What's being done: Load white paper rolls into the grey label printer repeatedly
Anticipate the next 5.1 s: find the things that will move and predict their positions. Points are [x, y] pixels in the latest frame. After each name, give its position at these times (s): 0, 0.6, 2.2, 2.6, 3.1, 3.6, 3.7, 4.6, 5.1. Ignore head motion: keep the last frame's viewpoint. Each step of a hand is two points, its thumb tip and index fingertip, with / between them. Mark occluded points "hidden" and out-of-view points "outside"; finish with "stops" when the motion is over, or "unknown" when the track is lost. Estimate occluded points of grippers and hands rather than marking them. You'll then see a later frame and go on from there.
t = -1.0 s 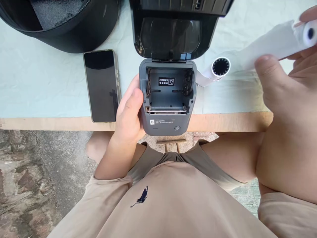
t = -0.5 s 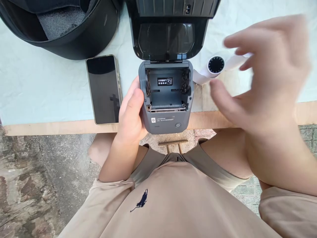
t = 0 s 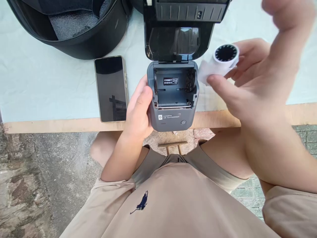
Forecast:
grey label printer: [173, 91] [173, 93] [170, 89] [170, 91] [174, 92] [175, 95] [178, 98] stops
short paper roll with wide toothed core: [220, 61] [243, 58] [169, 93] [171, 94] [175, 98] [177, 119] [177, 124] stops
left hand: [146, 81]/[164, 67] [145, 81]/[163, 68] [165, 101]/[165, 77] [166, 108]/[150, 61] [171, 116]/[158, 63] [169, 114]/[159, 67] [165, 110]/[160, 70] [170, 103]/[173, 80] [167, 99]/[174, 78]

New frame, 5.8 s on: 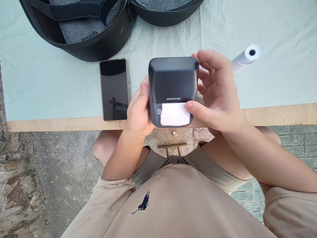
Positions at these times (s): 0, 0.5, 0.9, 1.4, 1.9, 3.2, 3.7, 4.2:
short paper roll with wide toothed core: [175, 114] [175, 114] [178, 92] [182, 99] [237, 69] [207, 89] stops
long paper roll with narrow core: [246, 57] [246, 57] [246, 57] [246, 57] hidden [239, 60] [288, 34] [252, 51]
left hand: [137, 76]/[166, 78] [145, 76]/[168, 81] [158, 81]/[173, 77] [165, 90]/[173, 72] [145, 80]/[156, 66] [149, 78]/[161, 65] [149, 79]/[160, 65] [152, 78]/[161, 66]
right hand: [186, 108]/[197, 55] [187, 105]/[200, 46] [219, 46]/[232, 59] [185, 95]/[183, 87] [229, 67]/[220, 63] [222, 79]/[236, 44] [295, 39]/[280, 18] [219, 73]/[241, 25]

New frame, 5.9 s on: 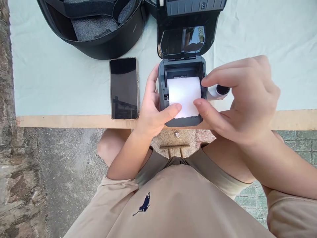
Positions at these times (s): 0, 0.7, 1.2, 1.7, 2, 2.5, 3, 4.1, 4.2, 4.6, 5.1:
grey label printer: [182, 89] [184, 89] [191, 86] [188, 95] [189, 99] [188, 96] [190, 96] [192, 95] [191, 95] [190, 96] [191, 93]
long paper roll with narrow core: [184, 93] [191, 95] [193, 101] [195, 122] [193, 126] [194, 125] [196, 124] [198, 107] [196, 107] [193, 107] [303, 51]
left hand: [179, 107]/[166, 64] [178, 113]/[165, 64] [185, 119]/[167, 64] [174, 101]/[176, 69] [177, 95]/[184, 81] [176, 89]/[180, 75] [175, 91]/[186, 76] [176, 87]/[187, 73] [175, 86]/[187, 73] [176, 87]/[188, 71] [173, 85]/[179, 69]
right hand: [196, 102]/[203, 88] [200, 107]/[208, 84] [213, 80]/[207, 53] [206, 102]/[205, 87] [199, 112]/[199, 88] [198, 107]/[197, 83] [199, 107]/[200, 83] [254, 36]/[227, 55] [241, 44]/[220, 58] [192, 90]/[202, 89] [308, 48]/[272, 43]

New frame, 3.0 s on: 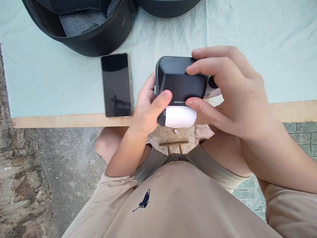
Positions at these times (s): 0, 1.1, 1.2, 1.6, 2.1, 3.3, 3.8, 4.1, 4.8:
long paper roll with narrow core: [180, 117] [183, 100] [181, 100] [180, 101] [293, 38] [256, 65] stops
left hand: [164, 86]/[176, 70] [166, 81]/[177, 67] [164, 81]/[177, 67] [166, 82]/[178, 64] [163, 80]/[169, 62] [164, 77]/[171, 62] stops
right hand: [191, 102]/[189, 76] [240, 22]/[217, 46] [228, 33]/[211, 49] [184, 84]/[194, 83] [302, 35]/[265, 32] [167, 162]/[164, 150] [149, 158]/[148, 152] [149, 155]/[147, 149] [148, 166]/[147, 160]

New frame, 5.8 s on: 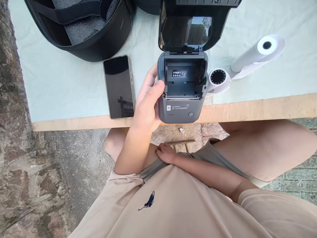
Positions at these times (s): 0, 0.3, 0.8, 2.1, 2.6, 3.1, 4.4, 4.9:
grey label printer: [182, 85] [182, 86] [182, 85] [178, 81] [178, 83] [178, 84] [176, 83] [175, 83]
short paper roll with wide toothed core: [218, 80] [218, 80] [218, 80] [225, 86] [233, 83] [205, 64] [179, 87] [178, 88]
left hand: [161, 77]/[170, 62] [159, 76]/[169, 64] [161, 77]/[167, 62] [155, 76]/[161, 61] unknown
right hand: [154, 152]/[156, 148] [150, 166]/[150, 159] [154, 159]/[155, 153] [224, 94]/[234, 45] [233, 85]/[244, 54] [197, 80]/[192, 59] [189, 95]/[189, 85] [188, 98]/[197, 56]

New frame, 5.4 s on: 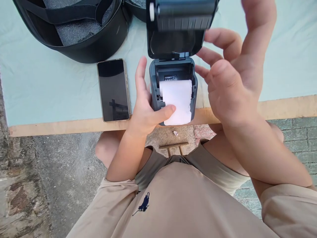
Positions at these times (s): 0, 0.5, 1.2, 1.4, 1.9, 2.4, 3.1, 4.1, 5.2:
short paper roll with wide toothed core: [176, 96] [177, 116] [179, 116] [179, 116] [175, 118] [176, 113] [179, 95] [249, 70] [205, 79]
left hand: [177, 105]/[150, 56] [171, 99]/[160, 62] [148, 79]/[170, 71] [145, 75]/[169, 65] [146, 75]/[167, 81] [150, 77]/[169, 75] [157, 78]/[170, 65] [144, 77]/[161, 73] [144, 76]/[163, 72]

